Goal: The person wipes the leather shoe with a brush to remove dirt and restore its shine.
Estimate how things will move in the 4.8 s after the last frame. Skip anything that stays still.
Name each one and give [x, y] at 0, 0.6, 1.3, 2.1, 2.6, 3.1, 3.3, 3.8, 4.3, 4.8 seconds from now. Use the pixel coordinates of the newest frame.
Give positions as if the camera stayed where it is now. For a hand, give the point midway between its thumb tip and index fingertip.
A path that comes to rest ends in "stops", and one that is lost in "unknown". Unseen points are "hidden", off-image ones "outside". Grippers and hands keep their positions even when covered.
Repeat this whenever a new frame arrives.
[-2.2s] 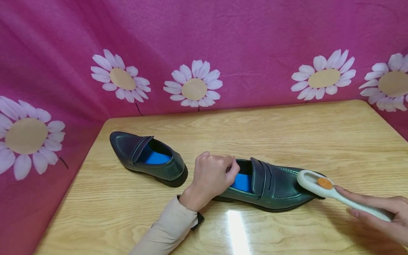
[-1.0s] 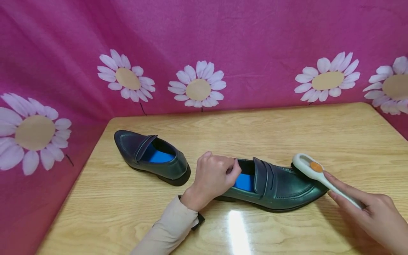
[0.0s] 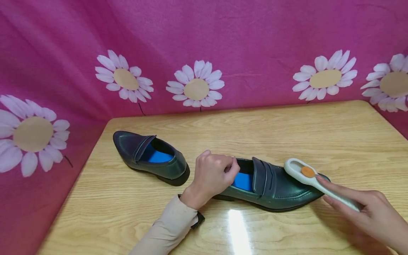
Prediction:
white shoe brush with orange button: [317, 181] [322, 181] [312, 204] [319, 201] [303, 181] [310, 197] [306, 178] [294, 169] [286, 165] [288, 173]
right hand: [318, 187] [325, 190] [317, 206] [326, 200] [308, 185] [316, 196] [310, 183] [299, 172] [289, 166] [290, 177]

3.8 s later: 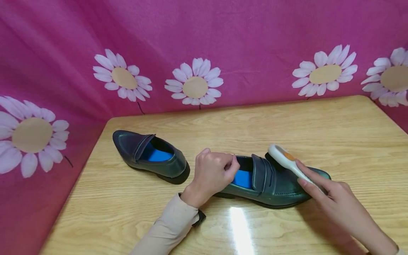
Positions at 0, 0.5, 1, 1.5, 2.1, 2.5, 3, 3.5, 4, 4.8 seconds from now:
white shoe brush with orange button: [294, 166] [286, 162] [288, 171] [296, 184] [291, 175] [287, 167] [294, 191] [286, 173] [284, 182] [284, 170]
right hand: [298, 169] [288, 163] [290, 174] [297, 188] [294, 180] [288, 171] [294, 192] [287, 180] [282, 188] [286, 177]

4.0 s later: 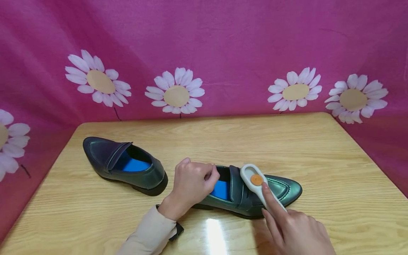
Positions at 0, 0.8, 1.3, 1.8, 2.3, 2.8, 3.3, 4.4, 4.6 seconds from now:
white shoe brush with orange button: [261, 190] [261, 178] [268, 206] [261, 178] [253, 187] [257, 190] [254, 200] [275, 188] [279, 186]
right hand: [259, 196] [263, 185] [268, 206] [262, 182] [257, 189] [263, 191] [261, 198] [280, 192] [284, 191]

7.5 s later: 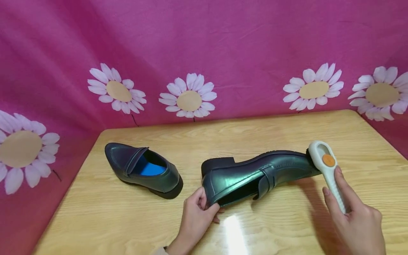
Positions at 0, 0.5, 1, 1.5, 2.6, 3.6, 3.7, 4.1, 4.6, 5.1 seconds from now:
white shoe brush with orange button: [330, 172] [315, 178] [334, 177] [289, 186] [256, 201] [266, 193] [263, 195] [288, 184] [293, 182] [280, 192]
left hand: [214, 201] [214, 214] stops
right hand: [331, 176] [316, 183] [331, 181] [294, 193] [264, 207] [275, 201] [271, 203] [286, 192] [293, 190] [283, 198]

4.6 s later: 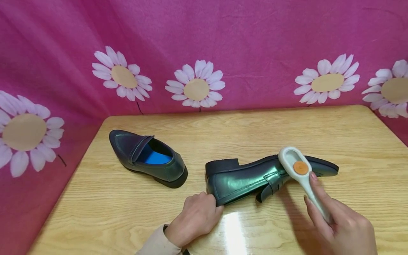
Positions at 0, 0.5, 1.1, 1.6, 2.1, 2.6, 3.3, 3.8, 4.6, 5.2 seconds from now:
white shoe brush with orange button: [304, 178] [288, 187] [288, 189] [287, 190] [297, 186] [292, 180] [259, 193] [240, 192] [225, 210] [261, 181]
right hand: [303, 187] [292, 194] [294, 195] [292, 196] [297, 192] [292, 188] [265, 197] [248, 197] [233, 211] [270, 183]

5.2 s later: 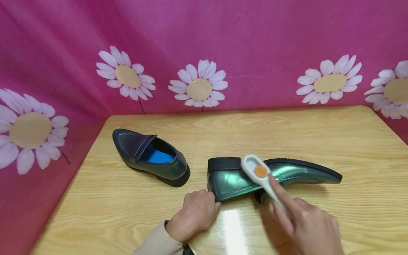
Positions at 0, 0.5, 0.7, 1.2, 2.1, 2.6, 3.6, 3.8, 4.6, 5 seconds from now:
white shoe brush with orange button: [264, 180] [279, 192] [300, 179] [261, 192] [268, 183] [236, 199] [222, 179] [232, 199] [296, 175] [274, 185]
right hand: [272, 182] [287, 194] [298, 184] [269, 198] [271, 191] [243, 204] [230, 186] [239, 202] [295, 182] [280, 190]

